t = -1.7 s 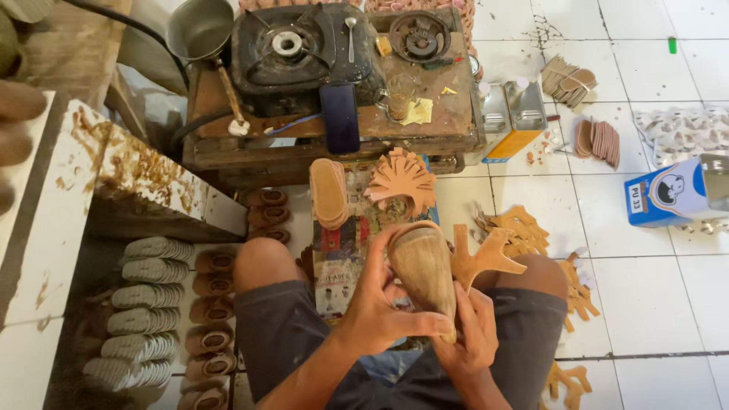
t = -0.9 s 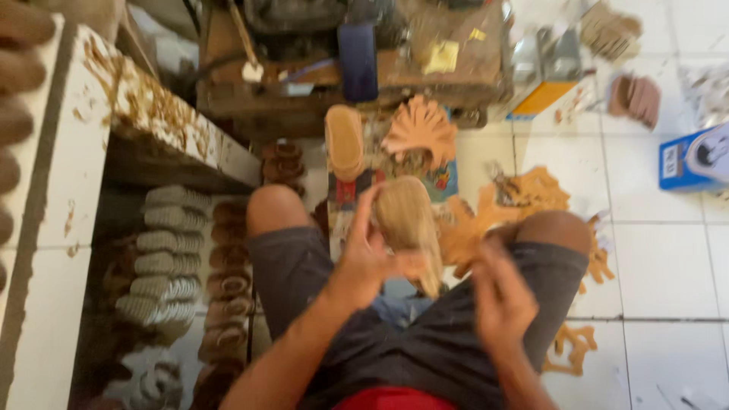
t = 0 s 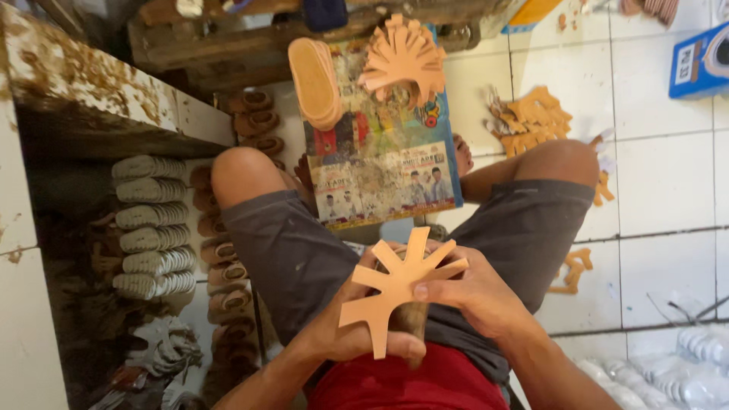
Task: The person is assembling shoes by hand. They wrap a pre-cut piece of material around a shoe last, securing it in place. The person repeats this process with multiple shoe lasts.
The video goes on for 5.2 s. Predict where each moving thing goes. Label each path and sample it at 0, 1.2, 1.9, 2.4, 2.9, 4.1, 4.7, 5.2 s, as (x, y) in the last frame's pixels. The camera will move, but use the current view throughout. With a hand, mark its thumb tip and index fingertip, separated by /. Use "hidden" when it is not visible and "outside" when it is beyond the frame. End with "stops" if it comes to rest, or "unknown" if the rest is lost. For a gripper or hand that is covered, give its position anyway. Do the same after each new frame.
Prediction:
wooden shoe last: (408, 313) (429, 375) (425, 387) (424, 390) (426, 390) (428, 393) outside outside
fan-shaped tan sandal upper: (395, 285) (421, 357) (421, 347) (419, 347) (420, 346) (424, 351) (396, 383) (396, 383)
left hand: (414, 351)/(411, 253) outside/(422, 320) (419, 360)/(416, 325) (416, 365)/(412, 331) (419, 367)/(413, 331) (420, 372)/(415, 334) (391, 404)/(378, 354) (384, 404)/(371, 356)
right hand: (415, 291)/(398, 251) (435, 369)/(415, 333) (432, 368)/(421, 337) (435, 361)/(412, 336) (434, 365)/(415, 339) (438, 374)/(414, 333) (435, 379)/(427, 378) (443, 365)/(436, 374)

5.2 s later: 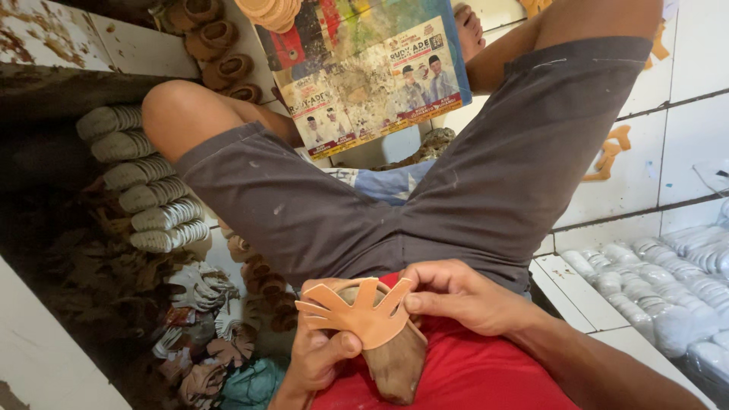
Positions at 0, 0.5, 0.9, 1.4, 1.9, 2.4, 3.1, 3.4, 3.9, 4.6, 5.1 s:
wooden shoe last: (390, 350) (394, 347) (404, 350) (412, 341) (429, 339) (450, 324) (380, 289) (427, 322) (438, 334) (393, 349) (398, 368)
fan-shaped tan sandal upper: (364, 318) (362, 317) (375, 324) (399, 303) (428, 293) (448, 291) (370, 242) (423, 283) (441, 308) (388, 310) (403, 334)
left hand: (355, 337)/(344, 290) (356, 348)/(358, 291) (370, 347)/(350, 289) (398, 333)/(388, 284) (405, 328)/(401, 278) (391, 295)/(405, 296) (344, 258)/(361, 239) (378, 291)/(387, 286) (394, 310)/(407, 291) (384, 314)/(379, 273) (402, 341)/(389, 302)
right hand: (409, 298)/(404, 306) (401, 300)/(401, 302) (403, 311)/(402, 298) (423, 351)/(401, 248) (446, 310)/(423, 265) (481, 283)/(451, 251) (387, 258)/(384, 218) (446, 283)/(419, 243) (476, 315)/(449, 271) (398, 338)/(374, 232) (397, 285)/(414, 288)

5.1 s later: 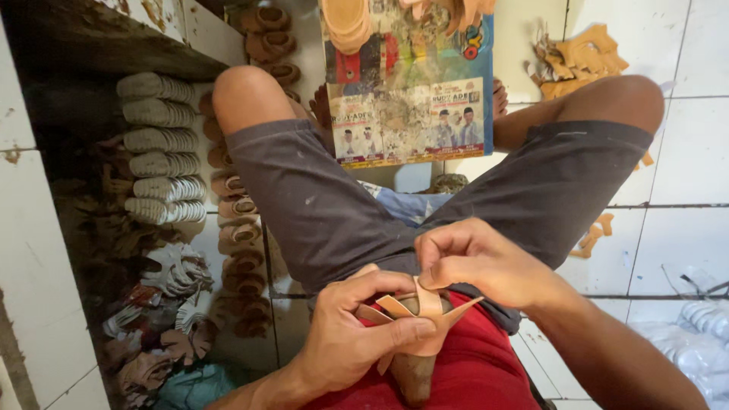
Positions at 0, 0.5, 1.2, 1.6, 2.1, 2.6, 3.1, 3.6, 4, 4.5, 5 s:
wooden shoe last: (412, 351) (413, 353) (421, 353) (423, 376) (415, 369) (408, 337) (392, 338) (403, 349) (400, 334) (403, 337) (417, 353)
fan-shaped tan sandal upper: (423, 321) (422, 325) (438, 338) (436, 373) (427, 371) (417, 321) (383, 318) (399, 346) (401, 313) (407, 321) (427, 351)
left hand: (422, 326)/(415, 290) (418, 334)/(411, 297) (429, 358)/(424, 309) (432, 396)/(422, 348) (416, 396)/(411, 346) (410, 332)/(403, 286) (368, 318)/(370, 282) (388, 360)/(394, 309) (389, 317)/(392, 284) (399, 329)/(401, 288) (415, 379)/(420, 312)
right hand: (424, 276)/(440, 282) (438, 285)/(434, 273) (466, 332)/(450, 313) (463, 378)/(451, 350) (451, 375)/(436, 346) (476, 298)/(430, 277) (418, 285)/(412, 286) (428, 316)/(336, 263) (436, 293)/(434, 283) (430, 291)/(431, 296) (454, 339)/(387, 248)

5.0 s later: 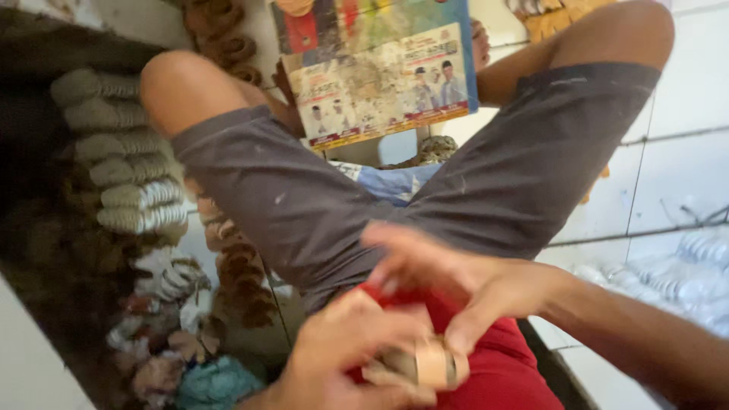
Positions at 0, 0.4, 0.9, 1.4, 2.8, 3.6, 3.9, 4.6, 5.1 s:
wooden shoe last: (417, 370) (427, 335) (428, 365) (418, 343) (421, 157) (369, 75) stops
fan-shaped tan sandal upper: (428, 367) (427, 310) (423, 356) (420, 321) (420, 108) (382, 58) (383, 58) (382, 48) (382, 48)
tan heel strap with white fastener: hidden hidden hidden hidden (590, 175) (590, 175) (590, 175) (666, 187) outside
left hand: (418, 399)/(415, 322) (407, 324)/(396, 296) (409, 326)/(466, 259) (397, 340)/(396, 315) (376, 80)/(413, 65) (379, 90)/(360, 50) (382, 96)/(363, 44) (441, 85)/(437, 46) (728, 205)/outside
right hand: (458, 350)/(369, 242) (457, 310)/(458, 196) (481, 357)/(454, 216) (451, 322)/(445, 190) (435, 166)/(400, 180) (555, 152)/(585, 134) (564, 148)/(574, 145) (688, 188)/(685, 187) outside

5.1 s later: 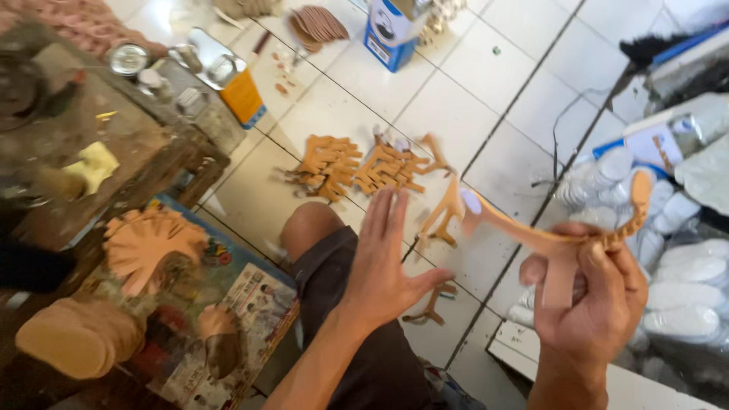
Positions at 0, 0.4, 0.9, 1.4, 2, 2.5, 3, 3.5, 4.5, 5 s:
wooden shoe last: (221, 342) (221, 342) (221, 342) (221, 342) (221, 342) (221, 342) (217, 332) (192, 350) (220, 361) (231, 359)
fan-shaped tan sandal upper: (216, 321) (216, 321) (216, 321) (216, 321) (216, 321) (216, 321) (214, 318) (150, 356) (184, 372) (191, 375)
tan heel strap with white fastener: (547, 241) (516, 259) (274, 317) (254, 373) (253, 381) (240, 361) (290, 304) (253, 360) (238, 359) (246, 358)
left hand: (441, 271)/(398, 202) (453, 320)/(451, 272) (238, 326)/(263, 300) (245, 400)/(256, 386) (245, 407)/(259, 406) (226, 384)/(244, 375) (229, 329)/(174, 321) (150, 371)/(162, 341) (220, 378)/(200, 347) (224, 383)/(209, 358)
right hand: (594, 253)/(564, 242) (621, 264)/(612, 257) (338, 302)/(320, 287) (290, 366)/(269, 310) (277, 379)/(260, 323) (273, 393)/(264, 373) (308, 315)/(307, 321) (268, 367)/(258, 354) (257, 381)/(232, 350) (261, 383)/(241, 346)

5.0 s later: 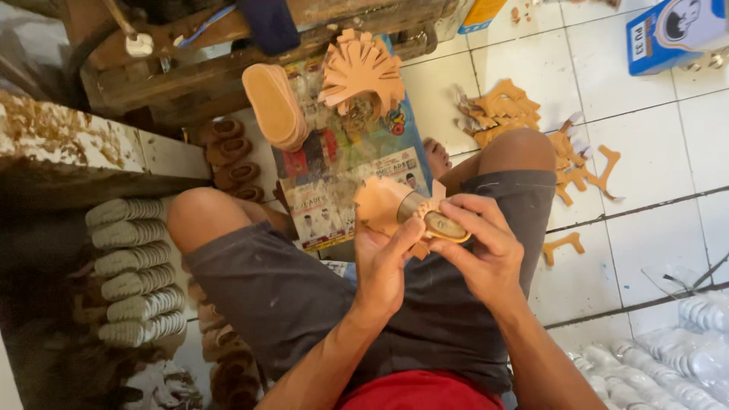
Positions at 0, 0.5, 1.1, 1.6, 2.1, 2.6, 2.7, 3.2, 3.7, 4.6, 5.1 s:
wooden shoe last: (412, 213) (402, 228) (391, 224) (375, 231) (403, 158) (317, 208) (268, 246) (244, 258) (246, 257) (269, 277) (280, 278)
fan-shaped tan sandal upper: (380, 200) (370, 215) (356, 216) (343, 219) (396, 128) (329, 189) (273, 265) (251, 274) (250, 274) (276, 281) (291, 285)
tan heel strap with white fastener: (436, 221) (424, 236) (415, 235) (403, 237) (418, 181) (301, 225) (266, 238) (242, 247) (245, 246) (268, 268) (270, 281)
left hand: (413, 225)/(401, 199) (408, 258)/(390, 216) (387, 232)/(382, 208) (381, 270)/(357, 203) (410, 207)/(390, 200) (296, 239)/(280, 228) (275, 256)/(262, 246) (253, 262)/(243, 253) (254, 257)/(247, 249) (277, 304)/(260, 280) (279, 309)/(265, 302)
right hand: (433, 247)/(444, 209) (422, 274)/(440, 233) (417, 253)/(424, 218) (408, 265)/(422, 229) (446, 188)/(428, 186) (342, 247)/(345, 220) (295, 258)/(279, 228) (250, 250)/(253, 244) (253, 255)/(249, 247) (284, 301)/(278, 259) (273, 264)/(266, 258)

